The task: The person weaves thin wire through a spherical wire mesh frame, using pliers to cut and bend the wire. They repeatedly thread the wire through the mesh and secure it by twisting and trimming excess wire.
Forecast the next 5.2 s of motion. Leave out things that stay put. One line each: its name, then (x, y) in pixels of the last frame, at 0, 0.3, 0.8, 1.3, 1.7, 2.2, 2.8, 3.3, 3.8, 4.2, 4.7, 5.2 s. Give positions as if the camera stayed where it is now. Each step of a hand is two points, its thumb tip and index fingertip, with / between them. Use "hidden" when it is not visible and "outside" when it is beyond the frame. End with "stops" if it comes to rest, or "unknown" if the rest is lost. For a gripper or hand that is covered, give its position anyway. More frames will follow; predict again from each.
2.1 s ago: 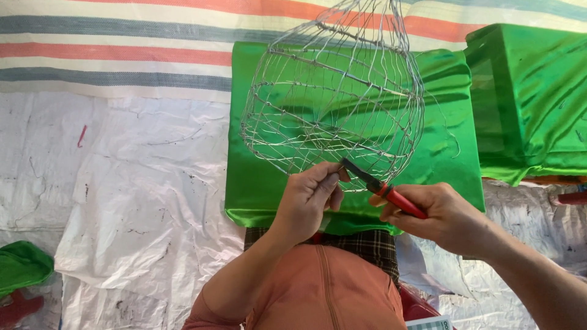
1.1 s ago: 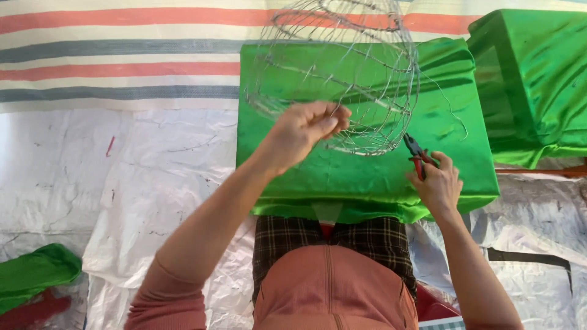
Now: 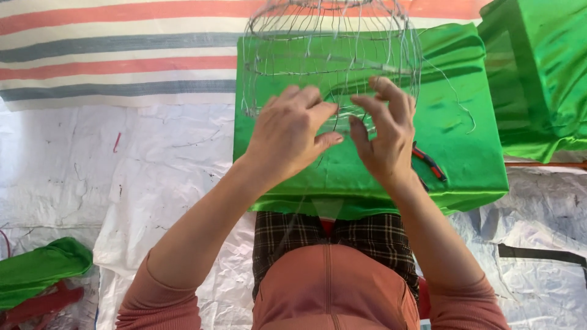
wire mesh frame: (332, 57) (329, 55) (323, 51) (325, 53) (318, 54) (305, 54) (303, 46) (301, 53) (291, 64) (306, 66) (307, 71) (300, 65)
thin wire strand: (316, 170) (316, 174) (328, 165) (365, 167) (381, 142) (417, 66) (414, 110) (368, 128) (384, 118) (391, 76) (368, 74) (327, 116)
left hand: (340, 138)/(330, 113) (352, 106)/(342, 102) (354, 88)/(348, 88) (331, 106)/(331, 110) (333, 105)/(333, 94) (316, 100)/(320, 100) (371, 94)/(369, 22) (347, 46)/outside (326, 113)/(310, 130) (344, 125)/(327, 134) (336, 116)/(324, 125) (321, 113)/(314, 120)
right hand: (353, 114)/(355, 98) (351, 161)/(370, 126) (312, 171)/(306, 168) (343, 223)/(339, 221) (414, 169)/(396, 179) (431, 60)/(418, 51) (399, 152)/(398, 145) (357, 162)/(336, 156) (359, 159)/(353, 160) (372, 59)/(369, 75) (335, 94)/(325, 75) (327, 117)/(332, 129)

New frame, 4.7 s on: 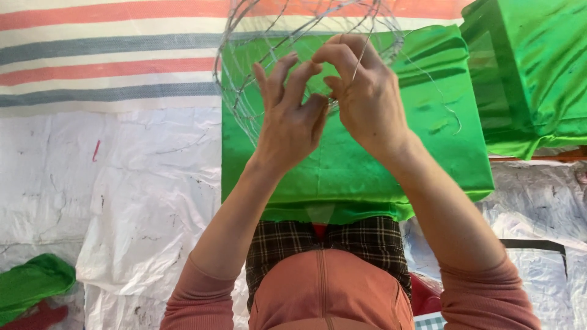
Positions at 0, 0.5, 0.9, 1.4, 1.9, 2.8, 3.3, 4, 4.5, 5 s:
wire mesh frame: (301, 53) (293, 48) (296, 52) (315, 57) (318, 50) (324, 61) (330, 59) (330, 53) (341, 54) (341, 51)
thin wire strand: (362, 55) (320, 102) (333, 128) (331, 144) (318, 130) (407, 42) (431, 58) (493, 84) (463, 122) (432, 111)
left hand: (332, 99)/(319, 109) (316, 97)/(309, 105) (320, 93)/(312, 79) (330, 99)/(333, 65) (323, 108)/(332, 73) (341, 132)/(349, 114) (354, 118)/(358, 119) (354, 119)/(364, 95) (353, 118)/(358, 95) (349, 116)/(352, 99)
right hand: (329, 77)/(320, 57) (320, 103)/(326, 115) (351, 148)/(349, 155) (355, 192)/(366, 197) (313, 148)/(311, 136) (402, 70)/(415, 81) (411, 81)/(393, 85) (521, 71)/(495, 58) (402, 132)/(407, 143) (378, 137)/(390, 147)

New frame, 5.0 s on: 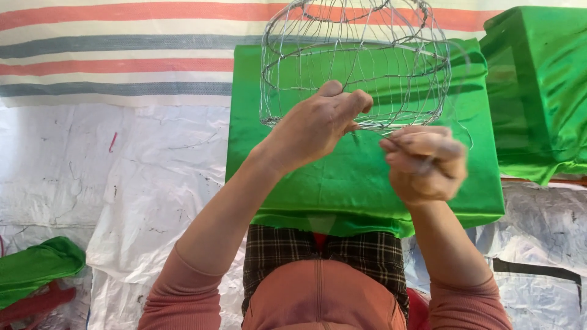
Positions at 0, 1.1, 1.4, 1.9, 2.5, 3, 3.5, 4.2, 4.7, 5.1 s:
wire mesh frame: (354, 62) (354, 103) (336, 96) (344, 93) (342, 93) (339, 91) (343, 91) (336, 86) (336, 93) (327, 87)
thin wire strand: (445, 128) (399, 156) (384, 184) (371, 144) (394, 145) (397, 146) (385, 142) (406, 94) (416, 68) (404, 70)
left hand: (359, 127)/(362, 111) (377, 200)/(366, 184) (385, 187)/(369, 188) (362, 176)/(361, 151) (364, 113)/(371, 81) (355, 98)/(373, 55) (357, 110)/(378, 73) (363, 85)/(390, 79) (362, 155)/(351, 162) (347, 158)/(353, 157)
right hand: (387, 151)/(399, 161) (387, 168)/(380, 164) (352, 163)/(399, 151) (371, 141)/(374, 141) (356, 142)/(358, 147) (364, 144)/(363, 147) (348, 114)/(354, 130) (395, 69)/(396, 81) (402, 71)/(386, 89) (416, 65)/(394, 86)

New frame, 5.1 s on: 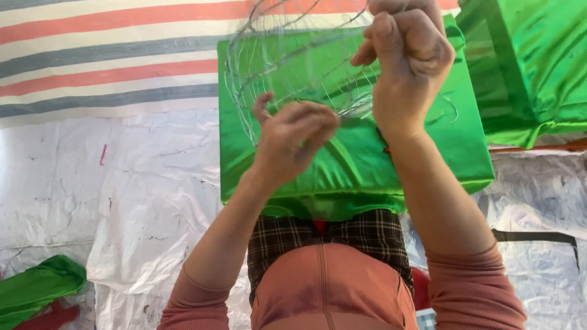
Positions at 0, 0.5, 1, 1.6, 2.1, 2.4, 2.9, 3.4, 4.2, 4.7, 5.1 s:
wire mesh frame: (307, 60) (321, 64) (322, 83) (332, 87) (331, 91) (331, 88) (337, 88) (335, 86) (333, 77) (323, 62) (333, 67)
thin wire strand: (374, 27) (383, 63) (384, 52) (318, 67) (303, 79) (298, 79) (313, 81) (312, 80) (332, 44) (301, 106) (308, 199)
left hand: (333, 127)/(339, 126) (312, 121)/(308, 107) (318, 130)/(329, 142) (317, 138)/(326, 140) (323, 165)/(301, 173) (328, 158)/(296, 175) (318, 154)/(292, 165) (322, 153)/(299, 146) (322, 143)/(317, 153) (333, 132)/(329, 143) (351, 119)/(339, 118)
right hand: (385, 19)/(368, 46) (382, 68)/(358, 77) (429, 67)/(390, 74) (322, 97)/(363, 111) (317, 125)/(355, 126) (316, 122)/(353, 122) (314, 121)/(349, 122) (317, 116)/(349, 119) (373, 38)/(359, 68) (392, 41)/(370, 88) (318, 280)/(301, 277)

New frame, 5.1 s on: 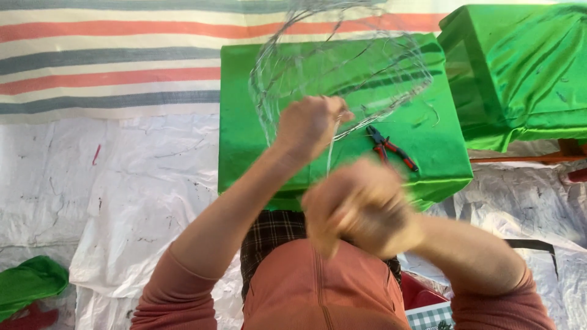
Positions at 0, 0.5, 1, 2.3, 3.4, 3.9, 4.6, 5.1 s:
wire mesh frame: (338, 69) (333, 71) (336, 73) (330, 69) (341, 74) (341, 77) (322, 76) (320, 74)
thin wire strand: (330, 156) (328, 173) (327, 162) (322, 158) (313, 155) (313, 160) (330, 150) (333, 142)
left hand: (353, 117)/(341, 116) (328, 117)/(331, 120) (338, 119)/(336, 111) (326, 99)/(325, 99) (328, 94)/(325, 98) (329, 114)/(325, 101) (313, 82)/(314, 82) (308, 92)/(311, 74)
right hand: (341, 217)/(321, 228) (307, 273)/(321, 270) (331, 294)/(307, 255) (320, 153)/(311, 150) (333, 170)/(323, 165) (332, 176)/(310, 172) (312, 88)/(334, 57) (314, 81)/(327, 59)

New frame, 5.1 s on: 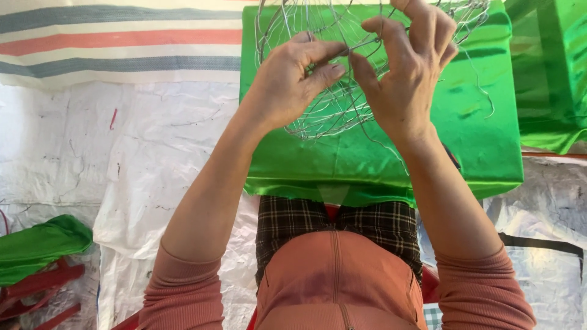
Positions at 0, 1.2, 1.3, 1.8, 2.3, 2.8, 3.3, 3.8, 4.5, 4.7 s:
wire mesh frame: (358, 46) (336, 50) (338, 49) (340, 51) (336, 55) (342, 59) (334, 61) (338, 61) (345, 61) (334, 62)
thin wire strand: (365, 130) (328, 95) (326, 92) (330, 94) (323, 115) (320, 123) (315, 96) (311, 105) (311, 130) (295, 159)
left hand: (341, 69)/(347, 46) (314, 69)/(308, 77) (315, 65)/(308, 81) (312, 62)/(305, 83) (308, 70)/(298, 91) (306, 105)/(285, 100) (300, 96)/(284, 118) (316, 93)/(300, 70) (292, 93)/(307, 68) (290, 98)/(306, 87)
right hand: (348, 54)/(368, 27) (337, 97)/(342, 110) (335, 95)/(340, 107) (340, 96)/(340, 106) (337, 122)/(332, 139) (340, 133)/(339, 126) (323, 101)/(314, 113) (314, 111)/(312, 101) (329, 164)/(321, 149) (308, 187)/(297, 181)

